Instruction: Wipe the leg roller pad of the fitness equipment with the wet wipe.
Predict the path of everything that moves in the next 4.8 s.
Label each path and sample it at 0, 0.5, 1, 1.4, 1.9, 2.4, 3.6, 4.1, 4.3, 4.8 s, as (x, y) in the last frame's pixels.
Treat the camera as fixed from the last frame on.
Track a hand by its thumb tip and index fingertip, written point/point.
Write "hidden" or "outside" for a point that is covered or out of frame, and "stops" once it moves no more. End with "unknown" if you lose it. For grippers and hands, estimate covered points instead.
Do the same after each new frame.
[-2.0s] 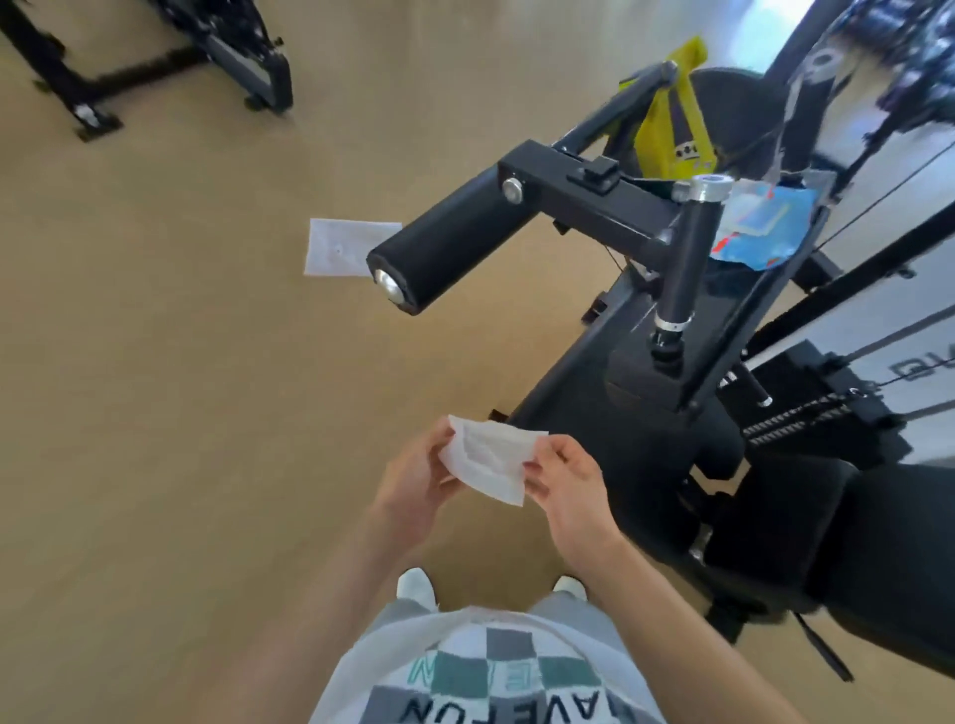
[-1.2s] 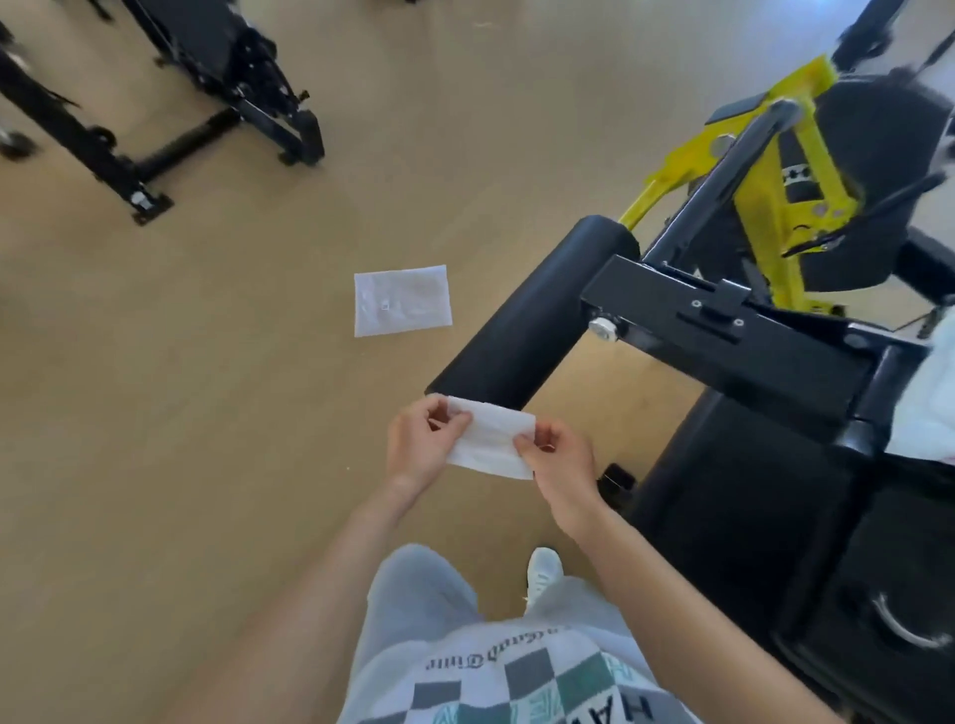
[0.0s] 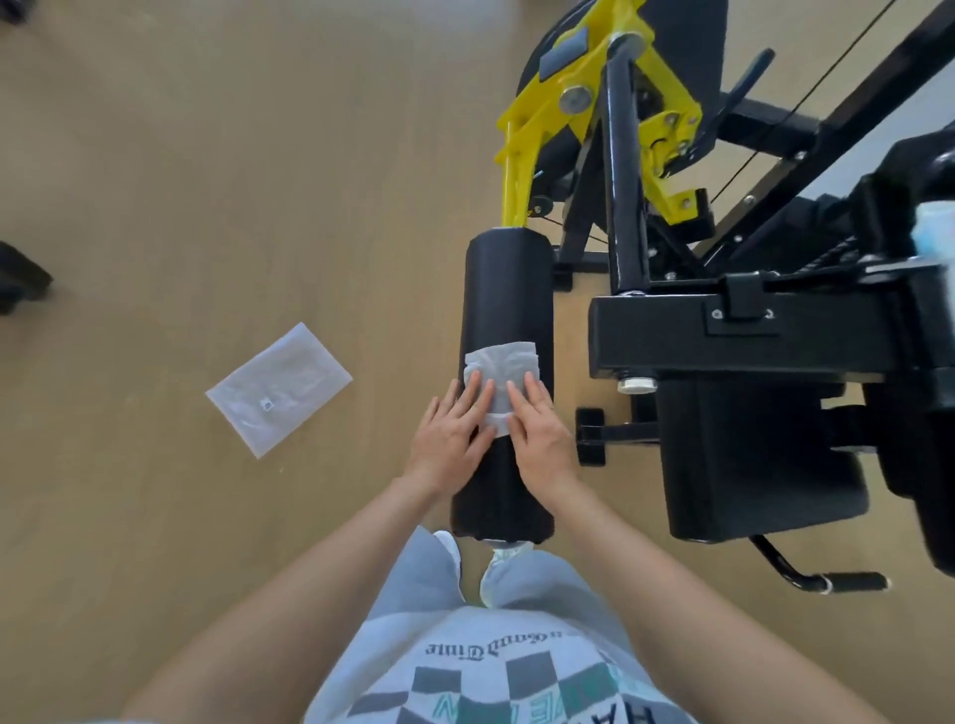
white wet wipe: (501, 382) (507, 343) (502, 407) (515, 292) (528, 272) (521, 305) (504, 393) (520, 364) (518, 320) (522, 326)
left hand: (493, 422)/(489, 380) (492, 386)/(503, 345) (457, 430)/(492, 402) (455, 301)/(495, 275) (490, 236)/(519, 227) (482, 227)/(520, 229) (496, 249)/(524, 231) (495, 245)/(524, 229) (482, 241)/(514, 228) (503, 236)/(526, 230)
right hand: (513, 415)/(513, 381) (509, 382)/(526, 355) (491, 439)/(522, 430) (490, 316)/(524, 295) (499, 272)/(541, 263) (492, 274)/(536, 299) (489, 379)/(511, 384) (495, 354)/(525, 347) (491, 306)/(528, 299) (501, 319)/(529, 313)

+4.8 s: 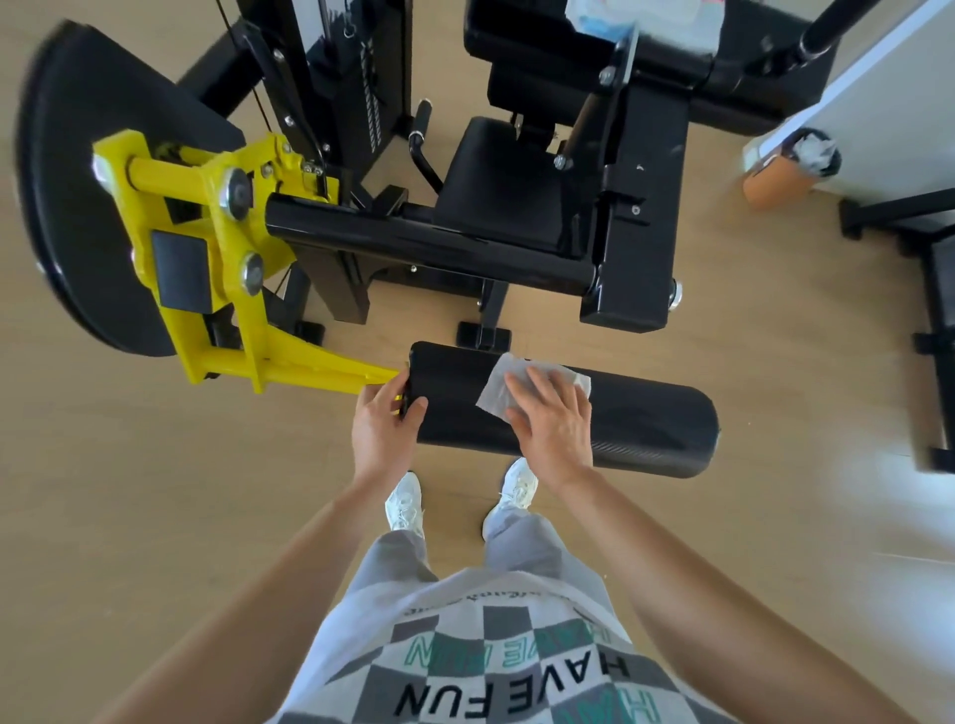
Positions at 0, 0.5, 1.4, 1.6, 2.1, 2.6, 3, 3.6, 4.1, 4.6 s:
white wet wipe: (530, 388) (475, 381) (460, 386) (550, 400) (683, 419) (585, 413) (664, 412) (554, 391) (448, 389) (514, 380)
left hand: (416, 395)/(403, 367) (395, 414)/(406, 377) (396, 423)/(402, 379) (426, 420)/(410, 370) (452, 404)/(418, 357) (454, 401)/(421, 355) (456, 400)/(420, 354) (438, 416)/(418, 369) (402, 465)/(409, 425) (394, 459)/(405, 428)
right hand: (516, 409)/(513, 378) (463, 411)/(461, 371) (446, 411)/(437, 371) (526, 420)/(531, 384) (653, 424)/(669, 398) (566, 439)/(569, 395) (641, 412)/(647, 393) (534, 409)/(540, 374) (432, 420)/(416, 375) (491, 396)/(500, 369)

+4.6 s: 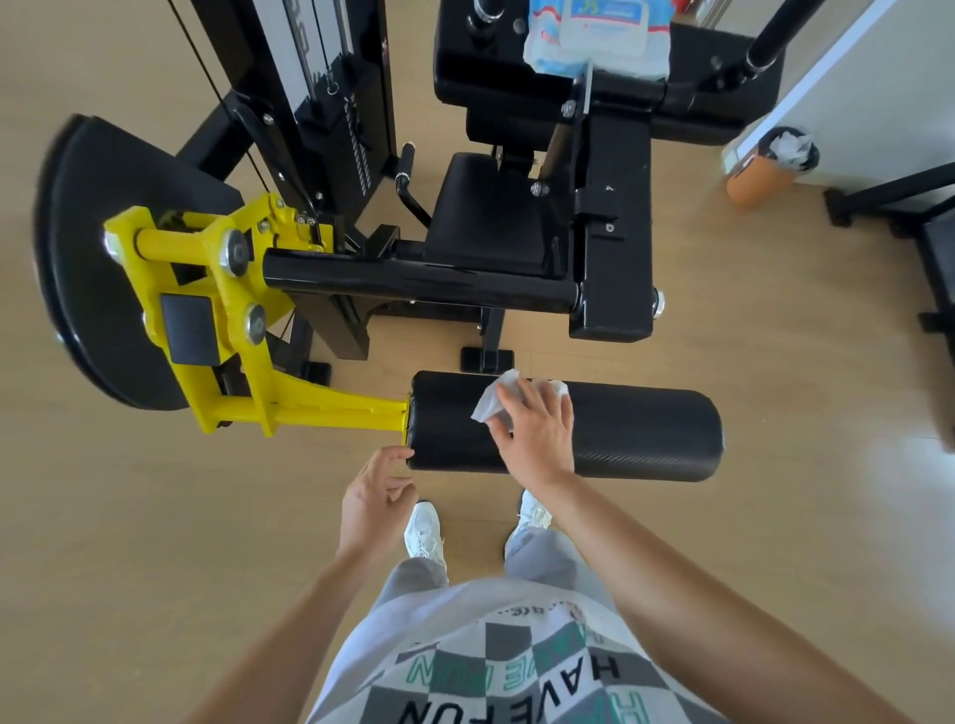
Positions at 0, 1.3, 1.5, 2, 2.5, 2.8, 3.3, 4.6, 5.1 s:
white wet wipe: (516, 400) (536, 409) (586, 411) (566, 417) (592, 432) (667, 441) (610, 431) (665, 415) (643, 416)
left hand: (405, 489)/(413, 457) (441, 442)/(411, 402) (441, 440)/(411, 404) (440, 444)/(408, 403) (489, 462)/(479, 393) (486, 471)/(478, 403) (485, 467)/(480, 399) (497, 458)/(475, 393) (491, 463)/(473, 400)
right hand: (495, 418)/(501, 391) (523, 430)/(529, 394) (570, 431)/(584, 398) (547, 443)/(560, 401) (561, 465)/(567, 417) (641, 460)/(654, 423) (581, 458)/(584, 411) (635, 426)/(638, 399) (625, 430)/(620, 403)

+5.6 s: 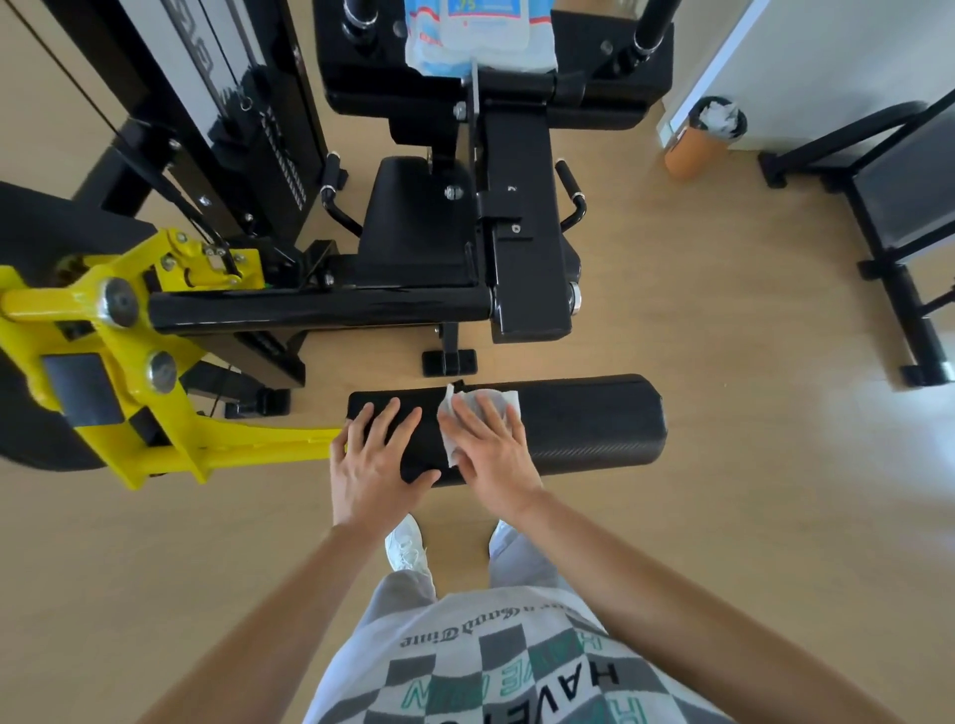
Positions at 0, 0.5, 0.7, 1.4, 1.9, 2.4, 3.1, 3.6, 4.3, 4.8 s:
white wet wipe: (477, 421) (533, 412) (491, 418) (389, 430) (428, 433) (452, 414) (453, 407) (412, 427) (476, 420) (394, 431)
left hand: (432, 476)/(410, 414) (395, 468)/(364, 421) (384, 478)/(346, 433) (361, 511)/(347, 451) (353, 479)/(355, 428) (356, 469)/(349, 420) (370, 468)/(345, 428) (367, 506)/(353, 471) (385, 468)/(347, 427) (375, 511)/(353, 466)
right hand: (462, 452)/(445, 409) (520, 439)/(512, 407) (475, 450)/(463, 414) (383, 463)/(359, 427) (431, 462)/(408, 422) (444, 429)/(449, 397) (445, 417)/(447, 390) (411, 447)/(408, 405) (464, 442)/(473, 401) (382, 454)/(372, 416)

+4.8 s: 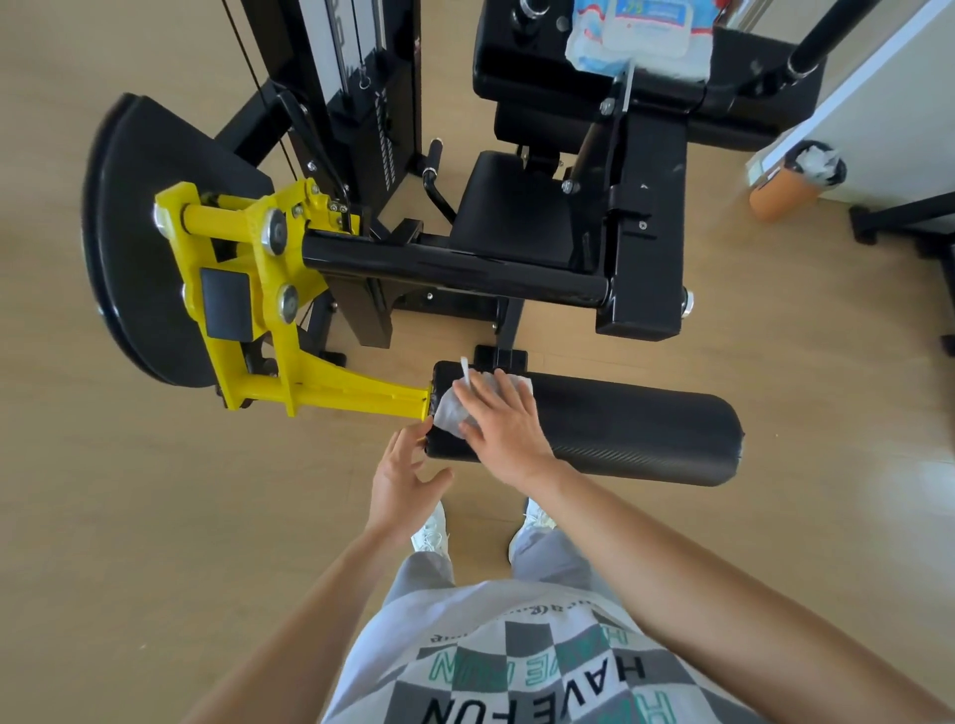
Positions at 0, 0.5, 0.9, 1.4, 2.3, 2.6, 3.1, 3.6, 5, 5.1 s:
white wet wipe: (477, 402) (528, 392) (500, 406) (481, 395) (567, 411) (656, 416) (618, 420) (686, 420) (586, 400) (582, 399)
left hand: (447, 473)/(434, 427) (442, 476)/(432, 430) (441, 477)/(432, 438) (432, 470)/(433, 439) (494, 432)/(449, 377) (496, 427)/(449, 374) (486, 445)/(474, 392) (463, 454)/(474, 411) (441, 435)/(445, 400) (442, 434)/(444, 401)
right hand: (464, 420)/(460, 383) (498, 404)/(505, 377) (492, 430)/(491, 389) (457, 419)/(453, 382) (545, 430)/(555, 390) (647, 426)/(648, 398) (597, 437)/(608, 402) (669, 417)/(676, 398) (576, 406)/(582, 385) (566, 402)/(571, 383)

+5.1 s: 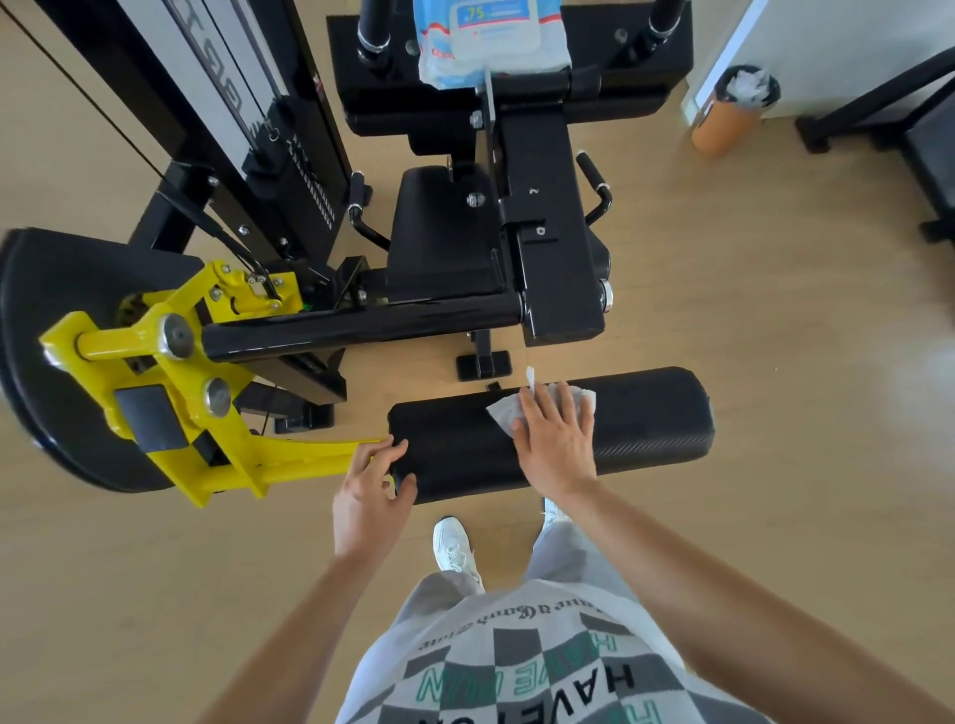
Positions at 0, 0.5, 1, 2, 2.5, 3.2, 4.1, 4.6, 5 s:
white wet wipe: (539, 409) (462, 426) (454, 435) (407, 412) (398, 439) (395, 467) (383, 472) (381, 431) (389, 476)
left hand: (408, 481)/(403, 447) (397, 471)/(402, 451) (446, 454)/(449, 431) (402, 411)/(398, 397) (391, 451)/(391, 447) (393, 489)/(390, 512) (379, 480)/(390, 507) (380, 436)/(390, 442) (385, 486)/(392, 489)
right hand: (521, 418)/(527, 394) (472, 438)/(465, 393) (457, 439)/(449, 384) (446, 452)/(442, 396) (447, 440)/(445, 395) (452, 478)/(447, 399) (458, 473)/(449, 398) (458, 465)/(447, 392) (459, 456)/(447, 391)

